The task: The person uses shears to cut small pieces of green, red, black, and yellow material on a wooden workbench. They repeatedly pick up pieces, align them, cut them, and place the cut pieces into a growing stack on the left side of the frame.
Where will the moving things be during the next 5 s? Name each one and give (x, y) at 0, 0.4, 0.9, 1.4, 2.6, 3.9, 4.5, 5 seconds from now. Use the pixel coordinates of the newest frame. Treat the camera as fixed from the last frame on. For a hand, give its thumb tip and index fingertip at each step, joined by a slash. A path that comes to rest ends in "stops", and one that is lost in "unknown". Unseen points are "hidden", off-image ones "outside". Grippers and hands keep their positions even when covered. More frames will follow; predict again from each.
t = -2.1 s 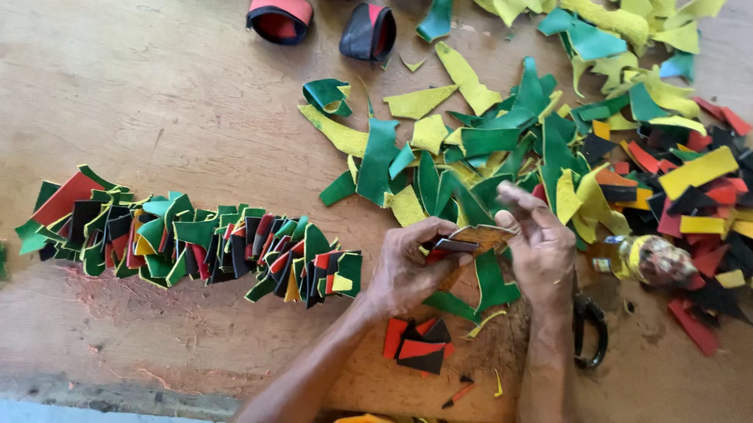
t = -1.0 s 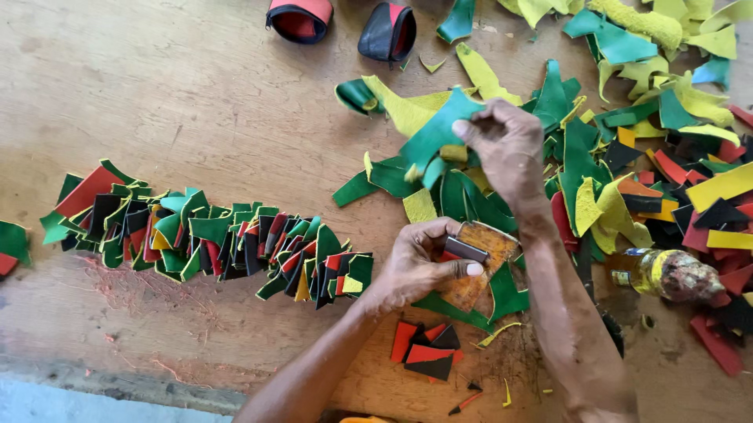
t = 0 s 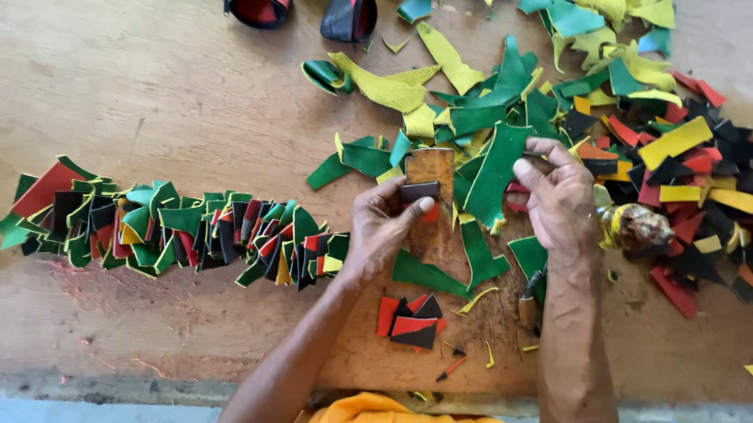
rusty rectangular template plate: (431, 202) (439, 213) (443, 217) (440, 218) (454, 231) (446, 233) (454, 214) (454, 214)
green leather piece with yellow backing: (494, 174) (472, 222) (459, 233) (455, 233) (466, 235) (456, 237) (456, 177) (467, 245)
black-handled metal shears: (563, 264) (563, 264) (563, 264) (563, 264) (563, 264) (563, 264) (554, 264) (564, 288)
left hand: (429, 203)/(426, 186) (433, 204)/(428, 184) (436, 209)/(433, 193) (437, 209)/(430, 194) (424, 189)/(413, 163) (432, 202)/(423, 171) (434, 217)/(420, 186) (423, 224)/(454, 210)
right hand: (521, 167)/(522, 148) (486, 216)/(491, 199) (469, 220)/(477, 208) (465, 220)/(471, 208) (475, 230)/(484, 217) (468, 226)/(473, 216) (546, 296)/(575, 283) (520, 314)/(533, 302)

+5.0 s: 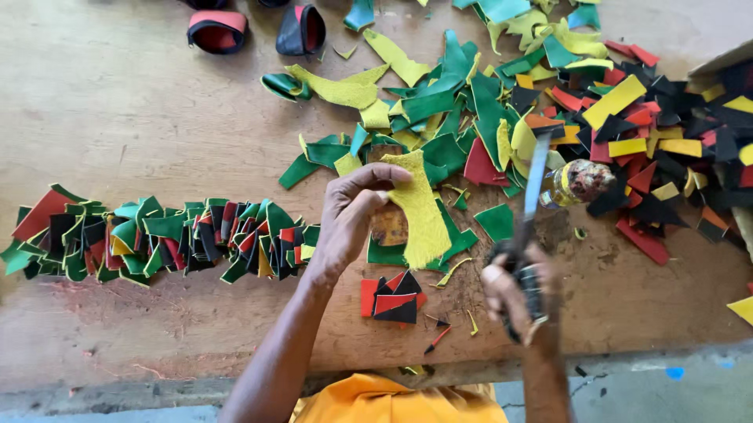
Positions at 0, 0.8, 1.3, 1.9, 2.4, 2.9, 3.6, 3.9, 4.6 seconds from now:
rusty rectangular template plate: (388, 204) (388, 204) (388, 204) (388, 204) (388, 204) (388, 204) (388, 204) (388, 204) (390, 184)
green leather piece with yellow backing: (419, 209) (412, 209) (410, 208) (411, 208) (412, 208) (411, 208) (413, 246) (429, 227) (421, 194)
black-handled metal shears: (522, 241) (439, 258) (434, 251) (433, 249) (432, 249) (429, 247) (485, 184) stops
left hand: (380, 200)/(403, 181) (419, 197)/(417, 159) (415, 198)/(414, 160) (416, 198)/(414, 161) (417, 199)/(415, 161) (415, 199)/(415, 163) (409, 217)/(413, 229) (383, 201)/(354, 181) (376, 179)/(372, 166)
right hand: (487, 272)/(498, 259) (410, 276)/(413, 244) (410, 270)/(412, 249) (409, 267)/(412, 245) (413, 261)/(411, 247) (406, 261)/(414, 252) (441, 246)/(433, 201) (430, 221)/(432, 215) (409, 174)/(414, 163)

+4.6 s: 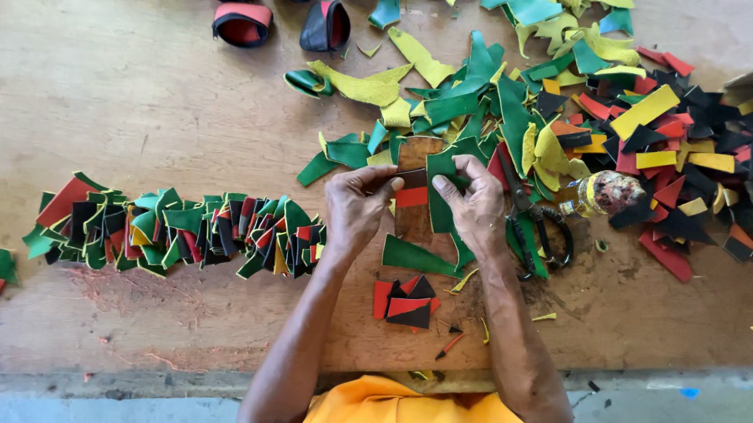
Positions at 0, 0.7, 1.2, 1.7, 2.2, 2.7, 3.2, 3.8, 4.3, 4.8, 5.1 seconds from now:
rusty rectangular template plate: (416, 188) (417, 185) (423, 189) (413, 184) (416, 187) (414, 192) (403, 187) (393, 178) (382, 172) stops
red and black rectangular leather patch: (411, 188) (411, 189) (413, 190) (407, 185) (408, 188) (403, 200) (397, 195) (389, 181) (380, 177) stops
green leather piece with yellow backing: (445, 197) (443, 197) (447, 199) (437, 207) (439, 207) (436, 207) (438, 197) (426, 150) (407, 141) (400, 139) (397, 137)
black-handled metal shears: (521, 202) (521, 202) (521, 202) (521, 202) (521, 202) (521, 202) (521, 202) (529, 208) (523, 210) (540, 224) (549, 242)
left hand: (399, 181)/(396, 167) (409, 187)/(395, 162) (407, 190)/(400, 171) (401, 181)/(399, 173) (406, 181)/(402, 172) (412, 194)/(410, 173) (407, 178)/(399, 166) (383, 157)/(367, 151) (372, 157)/(358, 155) stops
right hand: (434, 177)/(439, 166) (434, 180)/(438, 170) (437, 182)/(440, 171) (441, 183)/(446, 175) (437, 184)/(444, 172) (429, 192)/(434, 178) (487, 194)/(486, 183) (527, 259)/(548, 242) (523, 256)/(546, 238) (547, 251)/(550, 241) (497, 273)/(514, 270)

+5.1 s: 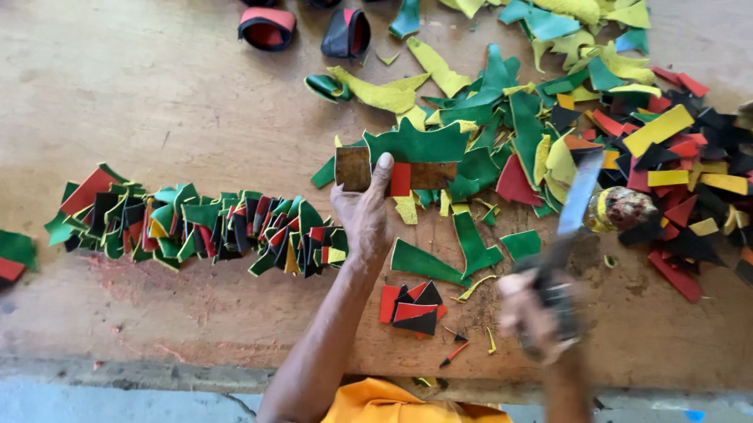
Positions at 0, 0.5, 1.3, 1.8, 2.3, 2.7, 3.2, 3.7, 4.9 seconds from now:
rusty rectangular template plate: (395, 173) (417, 180) (418, 183) (410, 186) (402, 188) stops
red and black rectangular leather patch: (394, 179) (418, 187) (425, 191) (426, 207) (426, 207) (426, 207) (426, 207) (426, 207) (412, 206)
green leather piece with yellow backing: (415, 143) (442, 149) (452, 152) (450, 158) (451, 163) (446, 171) (444, 174) (458, 198) (437, 198)
black-handled metal shears: (560, 249) (451, 263) (456, 261) (453, 270) (457, 250) (460, 259) (493, 207) (499, 200) (499, 200)
left hand: (386, 160)/(376, 158) (412, 166)/(401, 184) (426, 174)/(406, 161) (447, 165)/(431, 153) (455, 171)/(446, 158) (452, 170)/(447, 169) (457, 182)/(452, 165) (419, 212)/(395, 195) (416, 208)/(417, 187)
right hand: (506, 281)/(523, 279) (428, 291)/(437, 293) (431, 275)/(433, 283) (429, 283)/(440, 296) (431, 263)/(440, 269) (436, 264)/(448, 274) (484, 236)/(507, 233) (459, 212)/(465, 193) (444, 209)/(444, 195)

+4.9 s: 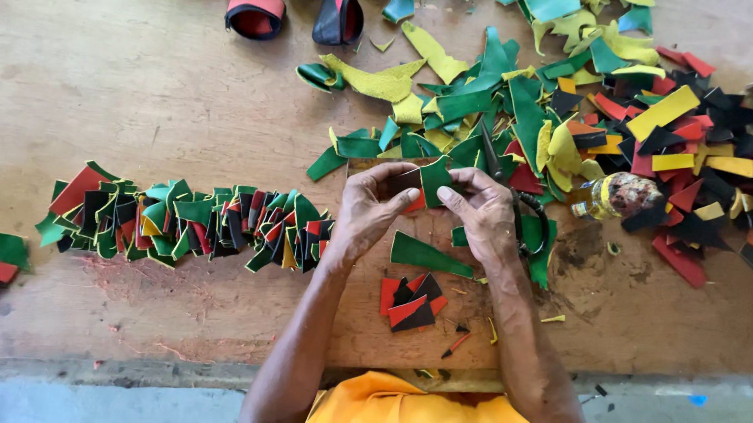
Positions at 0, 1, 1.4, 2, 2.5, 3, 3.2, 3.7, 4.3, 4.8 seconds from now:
rusty rectangular template plate: (398, 172) (398, 172) (398, 172) (398, 172) (398, 172) (398, 172) (398, 172) (413, 177) stops
red and black rectangular leather patch: (409, 193) (344, 240) (337, 246) hidden hidden hidden hidden hidden hidden hidden
green leather piece with yellow backing: (437, 182) (360, 240) (356, 245) (350, 242) (345, 236) stops
red and black diagonally joined leather patch: (424, 287) (424, 287) (424, 287) (424, 287) (427, 282) (437, 277) (454, 258) (460, 233) (451, 211) (446, 210)
left hand: (415, 194)/(416, 171) (337, 231)/(342, 219) (328, 229)/(338, 204) (336, 231)/(347, 206) (412, 266)/(405, 231) (420, 234)/(411, 209) (406, 205)/(395, 173) (394, 199)/(370, 158) (452, 200)/(446, 189) (450, 216)/(450, 191)
right hand: (444, 193)/(444, 179) (368, 240)/(349, 212) (371, 246)/(356, 212) (358, 248)/(349, 209) (437, 286)/(429, 261) (456, 272)/(462, 259) (479, 247)/(485, 238) (488, 225)/(487, 206) (472, 225)/(476, 215) (461, 224)/(467, 215)

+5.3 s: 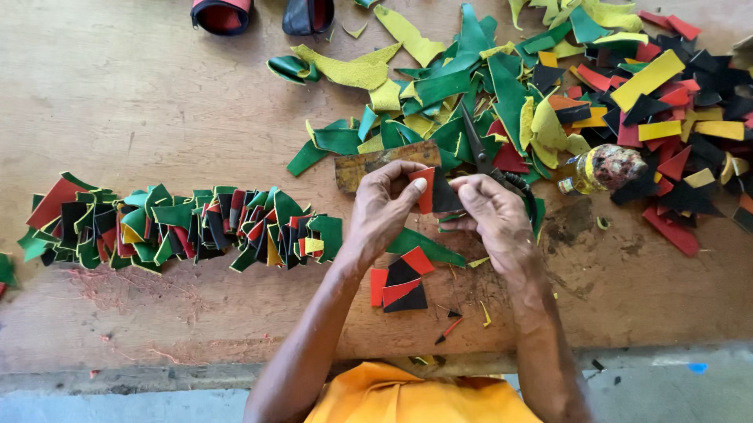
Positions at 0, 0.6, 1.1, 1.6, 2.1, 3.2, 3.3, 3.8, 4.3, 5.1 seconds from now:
rusty rectangular template plate: (388, 166) (400, 165) (404, 168) (396, 174) (425, 185) (417, 175) stops
red and black diagonally joined leather patch: (435, 192) (446, 157) (452, 152) (463, 159) (431, 187) (417, 177) (418, 176) (414, 175) (408, 176) (413, 172)
left hand: (425, 180)/(429, 172) (380, 183)/(353, 161) (378, 181)/(360, 155) (385, 136)/(382, 124) (404, 157)/(420, 156) (397, 163)/(414, 147) (403, 173)/(412, 153) (397, 162)/(411, 143) (395, 160)/(400, 144) (408, 167)/(402, 158)
right hand: (469, 187)/(451, 189) (465, 167)/(461, 157) (469, 167)/(467, 156) (483, 162)/(478, 151) (443, 179)/(458, 160) (423, 187)/(434, 162) (422, 186)/(435, 160) (425, 188)/(430, 157) (433, 179)/(432, 150) (436, 180)/(445, 154)

